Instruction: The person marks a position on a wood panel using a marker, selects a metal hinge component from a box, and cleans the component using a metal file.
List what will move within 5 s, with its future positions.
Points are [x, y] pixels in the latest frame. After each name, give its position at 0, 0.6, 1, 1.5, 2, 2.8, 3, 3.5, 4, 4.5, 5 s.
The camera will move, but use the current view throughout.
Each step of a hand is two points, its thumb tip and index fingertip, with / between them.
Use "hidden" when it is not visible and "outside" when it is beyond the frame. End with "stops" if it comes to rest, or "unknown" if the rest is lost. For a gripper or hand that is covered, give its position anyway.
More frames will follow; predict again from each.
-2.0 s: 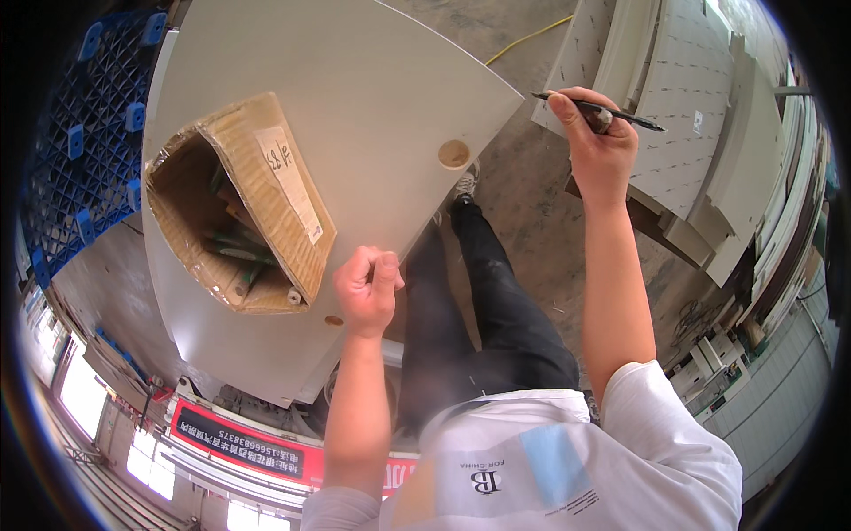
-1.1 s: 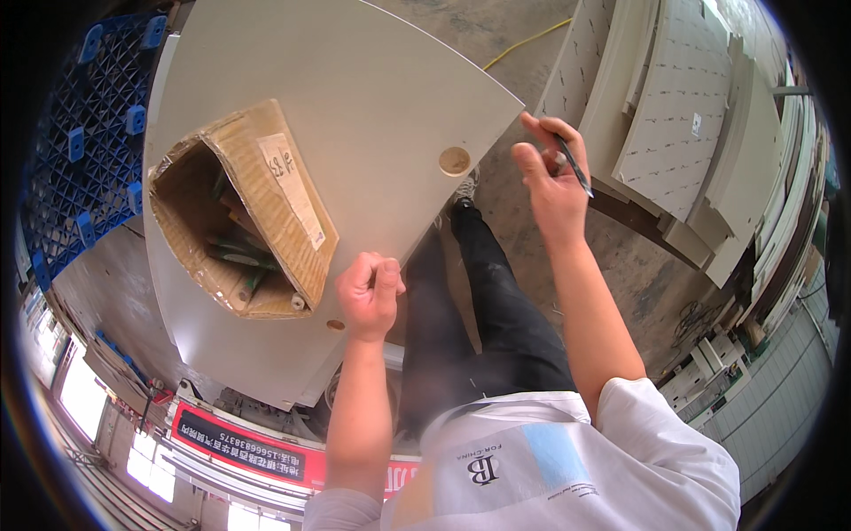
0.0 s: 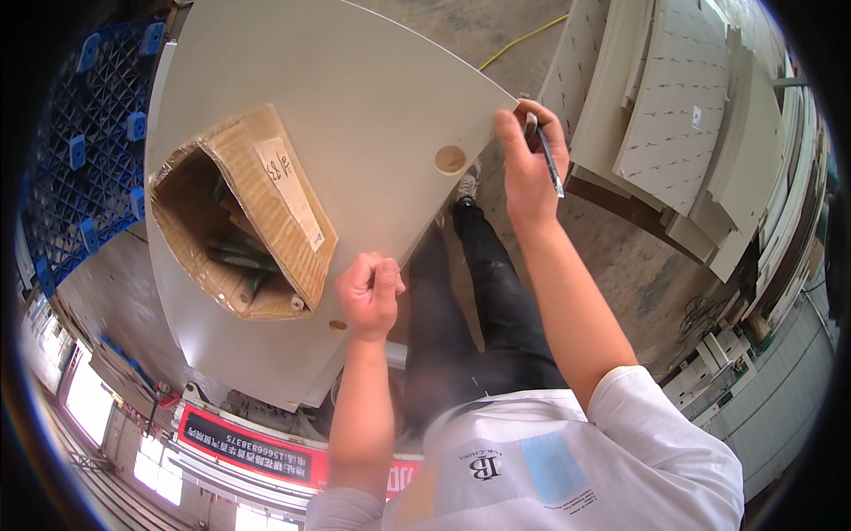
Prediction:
long black metal chisel: [547, 154] [528, 189] [527, 191] [537, 177] [537, 179] [535, 184] [557, 154] [554, 166] [523, 194] [542, 178] [538, 183]
short dark tool with silver end: [532, 135] [506, 160] [504, 163] [507, 155] [507, 156] [504, 163] [521, 139] [542, 156] [502, 169] [512, 160] [506, 165]
right hand: [498, 117]/[510, 109] [485, 149]/[489, 155] [487, 148]/[487, 155] [491, 140]/[496, 149] [497, 133]/[504, 144] [497, 135]/[502, 145] [514, 110]/[516, 116] [522, 136]/[515, 139] [480, 155]/[484, 158] [492, 143]/[492, 145] [486, 144]/[493, 156]

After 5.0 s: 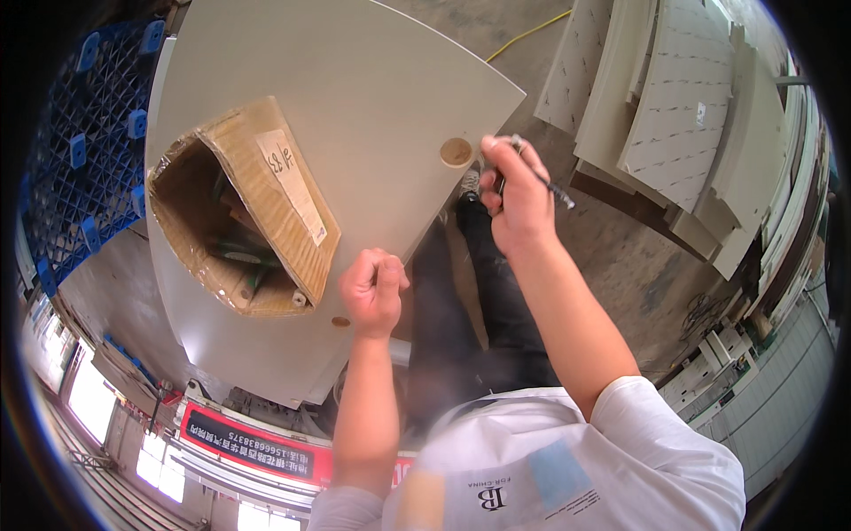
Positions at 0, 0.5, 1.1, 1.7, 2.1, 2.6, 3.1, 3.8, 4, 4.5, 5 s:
long black metal chisel: [543, 178] [565, 131] [581, 155] [555, 184] [525, 222] [428, 223] [462, 275] [429, 285] [431, 287] [443, 262] [475, 265]
short dark tool with silver end: [509, 159] [549, 109] [584, 167] [558, 193] [523, 249] [529, 213] [526, 216] [504, 224] [509, 225] [522, 216] [528, 212]
left hand: [391, 257]/[390, 277] [393, 260]/[391, 278] [395, 261]/[393, 278] [405, 250]/[401, 263] [493, 259]/[484, 224] [475, 226]/[457, 208] [513, 244]/[497, 234] [477, 250]/[458, 248] [484, 252]/[464, 246] [494, 236]/[477, 227] [516, 228]/[509, 221]
right hand: [489, 138]/[496, 150] [524, 92]/[531, 102] [582, 146]/[548, 125] [519, 190]/[501, 192] [491, 253]/[487, 249] [514, 222]/[502, 201] [510, 228]/[506, 195] [484, 232]/[485, 214] [486, 229]/[489, 211] [495, 227]/[500, 196] [508, 215]/[510, 197]

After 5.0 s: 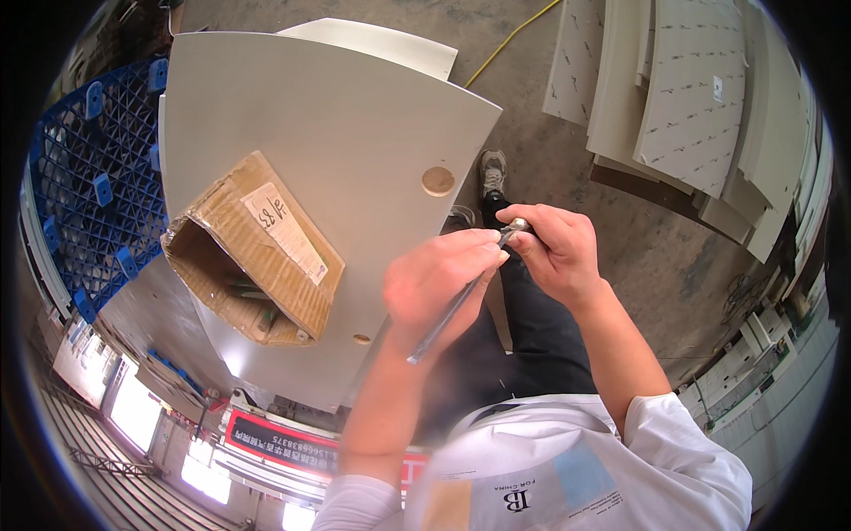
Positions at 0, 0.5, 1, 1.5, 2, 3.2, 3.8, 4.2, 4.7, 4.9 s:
long black metal chisel: [461, 296] [443, 277] [422, 250] [425, 260] [434, 267] [432, 228] [396, 138] [407, 122] [441, 88] [438, 90]
short dark tool with silver end: [525, 230] [520, 223] [534, 224] [542, 221] [539, 218] [529, 198] [522, 164] [508, 165] [498, 162] [495, 164]
left hand: [505, 253]/[492, 251] [496, 243]/[475, 236] [480, 238]/[466, 223] [481, 238]/[465, 227] [484, 232]/[465, 228] [473, 201]/[462, 189] [442, 141]/[444, 147] [448, 131]/[449, 138] [466, 125]/[463, 136] [465, 125]/[463, 132]
right hand: [504, 234]/[505, 215] [496, 225]/[494, 210] [499, 228]/[492, 204] [498, 225]/[494, 209] [494, 218]/[489, 207] [492, 187]/[485, 185] [493, 164]/[490, 171] [473, 170]/[472, 158] [464, 162]/[461, 154] [463, 161]/[461, 158]

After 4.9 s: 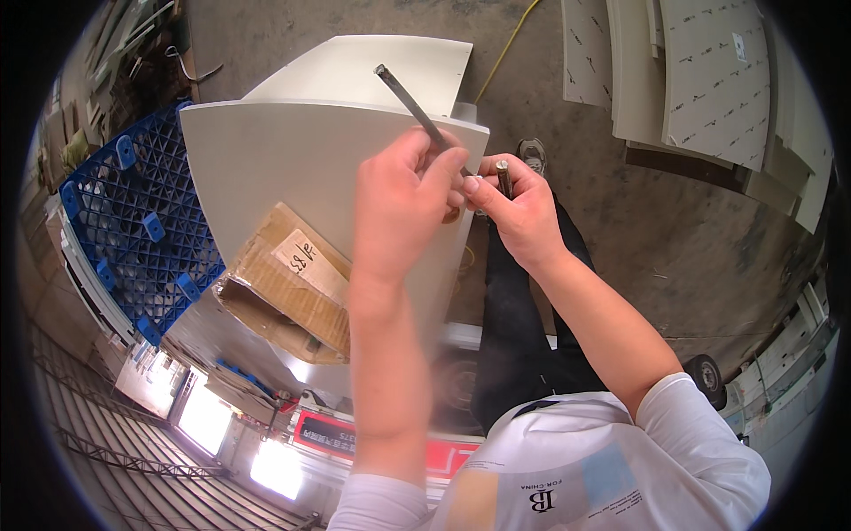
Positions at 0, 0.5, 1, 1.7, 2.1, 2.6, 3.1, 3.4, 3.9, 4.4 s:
long black metal chisel: [425, 122] [431, 115] [411, 125] [438, 119] [442, 114] [425, 132] [422, 128] [442, 125] [407, 136] [439, 129]

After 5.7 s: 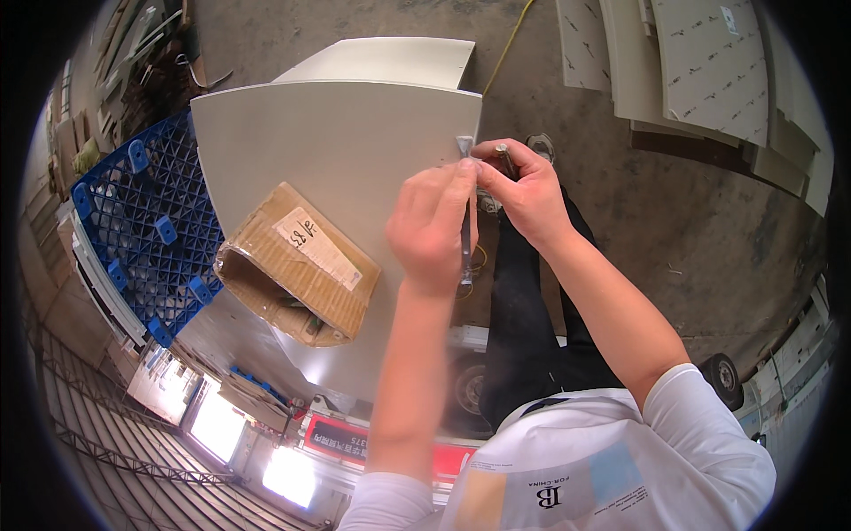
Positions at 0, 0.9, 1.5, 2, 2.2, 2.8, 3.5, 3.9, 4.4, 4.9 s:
long black metal chisel: [465, 212] [457, 229] [476, 216] [474, 204] [473, 198] [471, 203] [470, 202] [467, 201] [471, 202] [462, 239]
short dark tool with silver end: [507, 162] [528, 154] [528, 163] [515, 166] [515, 161] [508, 159] [507, 159] [504, 158] [509, 158] [503, 205]
left hand: [468, 182]/[471, 164] [466, 194]/[462, 184] [473, 244]/[457, 226] [474, 229]/[468, 206] [470, 227]/[466, 200] [469, 232]/[467, 204] [470, 231]/[463, 205] [467, 225]/[464, 201] [471, 230]/[464, 206] [465, 272]/[454, 249]
right hand: [473, 168]/[472, 159] [502, 151]/[488, 149] [500, 167]/[492, 177] [482, 162]/[481, 176] [482, 157]/[484, 176] [476, 161]/[486, 181] [472, 162]/[479, 181] [469, 158]/[478, 175] [472, 160]/[479, 179] [478, 219]/[490, 220]

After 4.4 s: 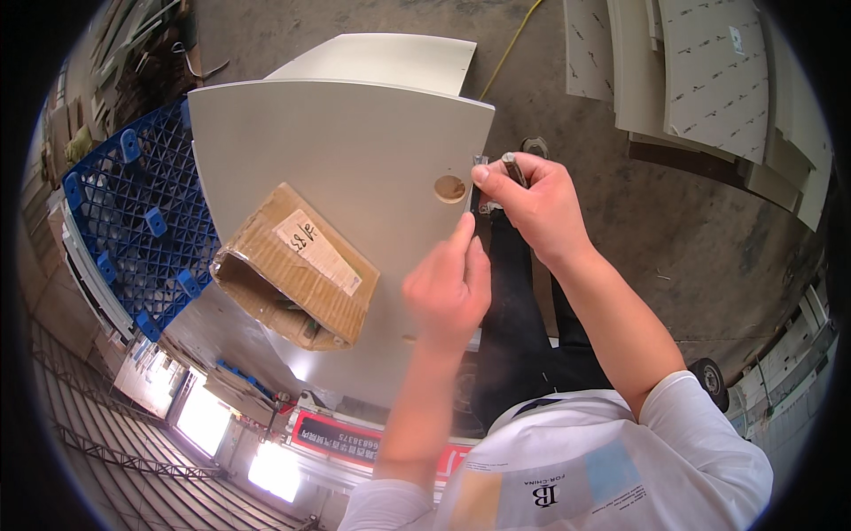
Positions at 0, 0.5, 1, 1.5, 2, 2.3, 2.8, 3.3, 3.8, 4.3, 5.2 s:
long black metal chisel: [475, 211] [463, 247] [575, 129] [544, 119] [571, 70] [539, 112] [562, 85] [562, 61] [576, 99] [565, 133] [413, 286]
short dark tool with silver end: [515, 170] [505, 214] [577, 168] [540, 138] [570, 82] [539, 133] [557, 104] [558, 77] [573, 114] [565, 145] [522, 166]
left hand: [473, 239]/[468, 215] [465, 279]/[455, 257] [447, 277]/[438, 240] [432, 258]/[421, 244] [435, 256]/[425, 245] [435, 257]/[424, 249] [436, 256]/[426, 250] [435, 256]/[426, 252] [434, 257]/[426, 253] [433, 257]/[425, 253] [407, 282]/[423, 283]
right hand: [479, 170]/[483, 188] [480, 227]/[491, 229] [528, 168]/[532, 160] [493, 140]/[511, 139] [524, 89]/[545, 97] [498, 136]/[517, 134] [506, 108]/[528, 106] [508, 87]/[530, 85] [518, 118]/[534, 113] [522, 139]/[528, 132] [485, 197]/[497, 185]

